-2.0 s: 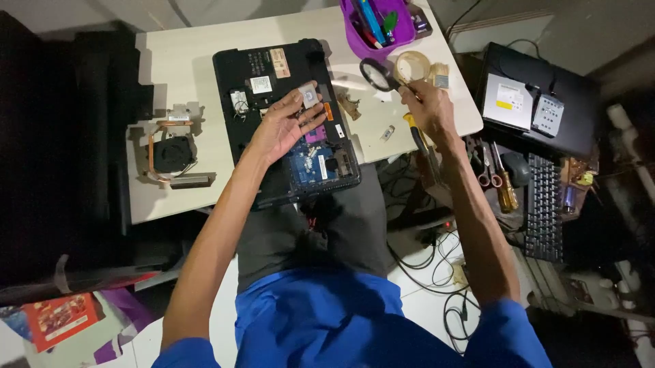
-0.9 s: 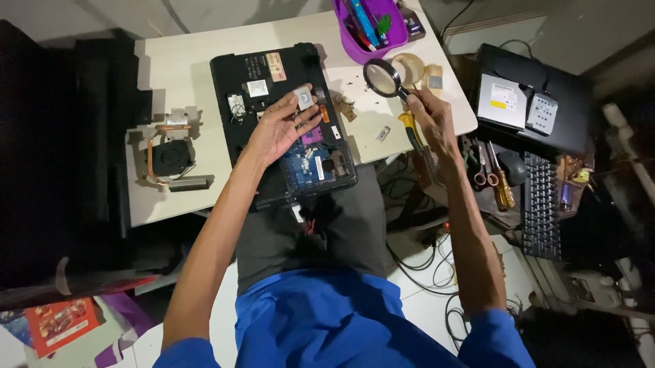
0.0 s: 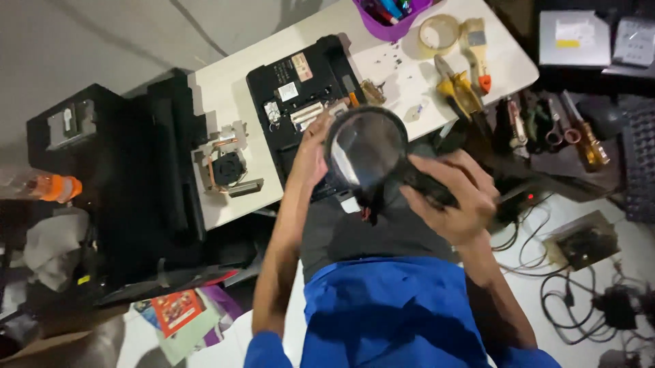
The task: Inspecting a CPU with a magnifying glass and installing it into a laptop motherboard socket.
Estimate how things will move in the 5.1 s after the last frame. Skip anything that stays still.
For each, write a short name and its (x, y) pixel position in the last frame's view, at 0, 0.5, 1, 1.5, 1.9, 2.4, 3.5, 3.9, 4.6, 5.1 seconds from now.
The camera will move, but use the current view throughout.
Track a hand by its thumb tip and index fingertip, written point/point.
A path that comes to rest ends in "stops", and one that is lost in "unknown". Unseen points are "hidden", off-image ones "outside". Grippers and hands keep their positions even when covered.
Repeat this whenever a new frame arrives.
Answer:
black magnifying glass: (366, 148) (381, 209) (368, 198) (373, 201) (380, 198) (380, 201) (416, 226) (412, 226) (418, 239) (414, 241)
square CPU chip: (339, 109) (348, 132) (347, 133) (348, 134) (349, 135) (352, 137) (365, 139) (374, 145) (372, 142) (372, 140)
left hand: (333, 120)/(345, 105) (338, 141)/(350, 118) (338, 140)/(352, 120) (339, 141)/(354, 119) (342, 143)/(356, 122) (343, 143)/(357, 123) (349, 143)/(370, 125) (354, 146)/(380, 129) stops
right hand: (404, 178)/(415, 155) (416, 239)/(442, 227) (405, 234)/(424, 215) (413, 233)/(427, 217) (415, 232)/(433, 216) (417, 233)/(433, 218) (499, 283)/(498, 254) (458, 251)/(510, 264) (476, 270)/(498, 269) (457, 291)/(488, 257)

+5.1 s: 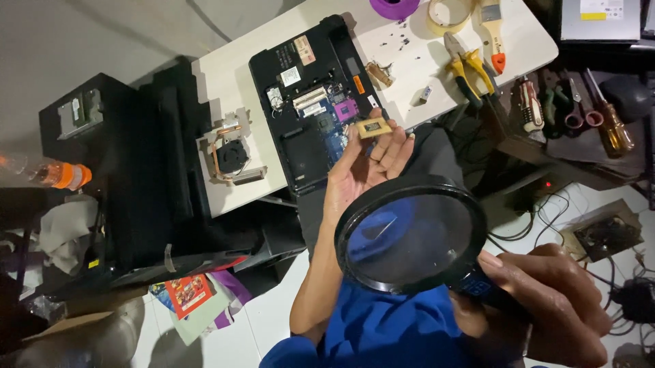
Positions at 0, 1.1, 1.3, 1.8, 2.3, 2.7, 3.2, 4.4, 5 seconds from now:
black magnifying glass: (410, 234) (404, 232) (402, 231) (398, 230) (395, 227) (394, 227) (395, 228) (390, 229) (389, 230)
right hand: (454, 287)/(489, 253) (448, 281)/(486, 256) (446, 284)/(484, 256) (443, 273)/(479, 252) (438, 269)/(483, 261) (439, 274)/(508, 277) (443, 279)/(513, 280) (438, 282)/(508, 279) (434, 275)/(492, 270)

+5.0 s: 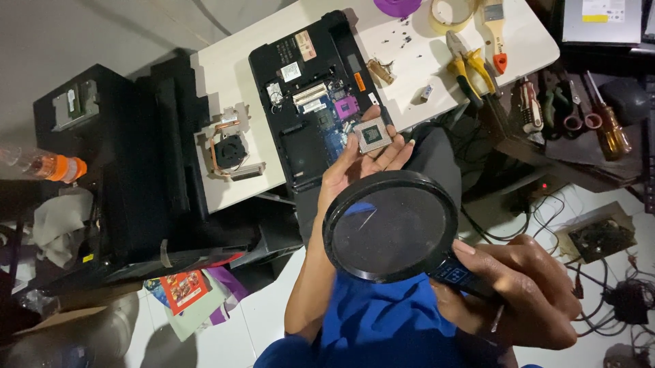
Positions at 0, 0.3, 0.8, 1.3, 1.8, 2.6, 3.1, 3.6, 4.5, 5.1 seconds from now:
black magnifying glass: (390, 227) (385, 218) (376, 176) (418, 19) (405, 27) (405, 18) (406, 32) (426, 22) (426, 56) (413, 75)
square CPU chip: (372, 134) (369, 131) (359, 115) (344, 90) (350, 69) (359, 54) (364, 46) (382, 53) (393, 90) (407, 81)
left hand: (354, 137)/(377, 111) (351, 133)/(375, 109) (341, 115)/(363, 90) (327, 93)/(347, 70) (336, 68)/(354, 52) (345, 51)/(369, 42) (352, 47)/(370, 32) (385, 61)/(387, 38) (395, 104)/(402, 84) (381, 99)/(401, 65)
right hand: (434, 273)/(493, 268) (432, 262)/(462, 238) (420, 233)/(452, 194) (440, 54)/(457, 44) (415, 53)/(432, 50) (442, 30)/(435, 33) (417, 67)/(428, 50) (436, 57)/(450, 45) (431, 93)/(449, 86) (416, 115)/(432, 102)

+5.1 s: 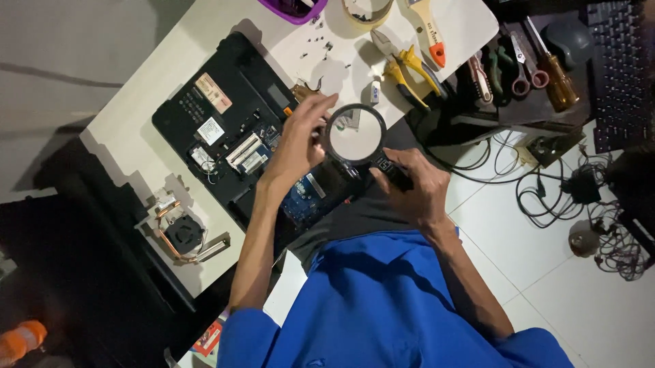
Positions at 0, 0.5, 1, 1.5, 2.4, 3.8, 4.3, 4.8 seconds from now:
black magnifying glass: (355, 134) (349, 140) (340, 145) (351, 151) (354, 159) (350, 162) (351, 162) (349, 156)
small red-handled screwdriver: hidden hidden hidden hidden hidden (401, 128) (386, 108) (371, 88)
left hand: (327, 149)/(336, 105) (336, 156)/(322, 117) (336, 167)/(343, 162) (341, 168)/(332, 146) (338, 175)/(327, 153) (337, 173)/(321, 150) (335, 174)/(325, 149) (337, 170)/(324, 144)
right hand: (371, 168)/(384, 154) (369, 173)/(380, 161) (362, 180)/(370, 159) (384, 128)/(367, 104) (367, 135)/(372, 120) (387, 115)/(388, 124) (363, 116)/(368, 114) (354, 98)/(350, 98)

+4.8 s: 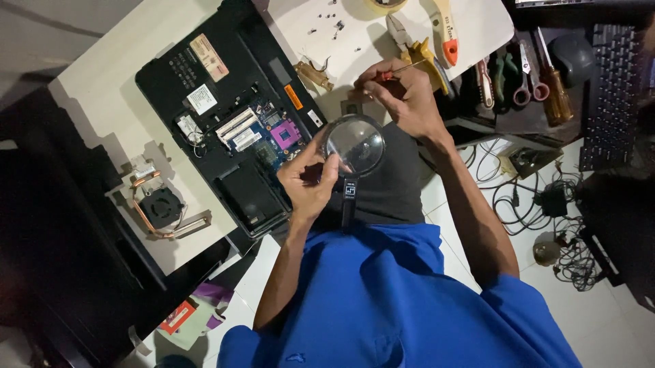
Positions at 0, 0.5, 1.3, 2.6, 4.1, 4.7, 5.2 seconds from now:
black magnifying glass: (354, 145) (347, 149) (338, 160) (352, 174) (356, 168) stops
small red-handled screwdriver: (385, 76) (379, 87) (379, 130) hidden (365, 98) (365, 104) (365, 104)
left hand: (339, 158)/(328, 128) (325, 160)/(320, 135) (313, 162)/(314, 137) (339, 208)/(348, 204) (347, 208)/(352, 203) (346, 202)/(351, 221) (347, 199)/(353, 212)
right hand: (366, 84)/(360, 84) (365, 90)/(361, 102) (352, 146)/(354, 148) (364, 131)/(362, 109) (352, 113)/(349, 107) (346, 121)/(350, 117) (338, 123)/(356, 120)

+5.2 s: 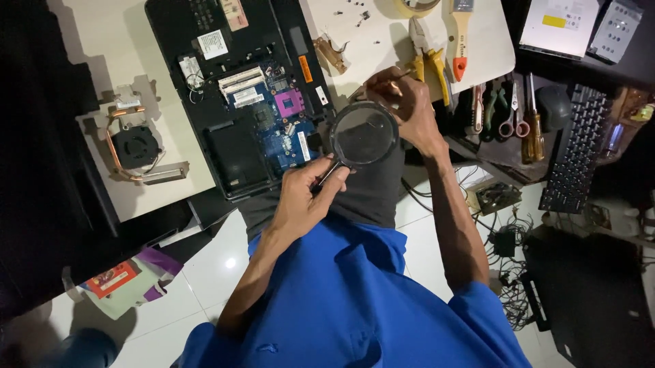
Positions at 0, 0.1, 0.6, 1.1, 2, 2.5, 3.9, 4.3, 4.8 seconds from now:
left hand: (349, 166)/(351, 181) (346, 168)/(351, 181) (350, 172)/(338, 171) (339, 160)/(325, 158) (333, 170)/(331, 155) (339, 173)/(345, 158) (335, 166)/(332, 160) (329, 165)/(330, 158) (332, 161)/(331, 154)
right hand: (354, 96)/(369, 98) (358, 96)/(362, 87) (390, 93)/(386, 88) (362, 119)/(384, 113) (386, 92)/(386, 79) (379, 112)/(380, 95) (367, 141)/(372, 134) stops

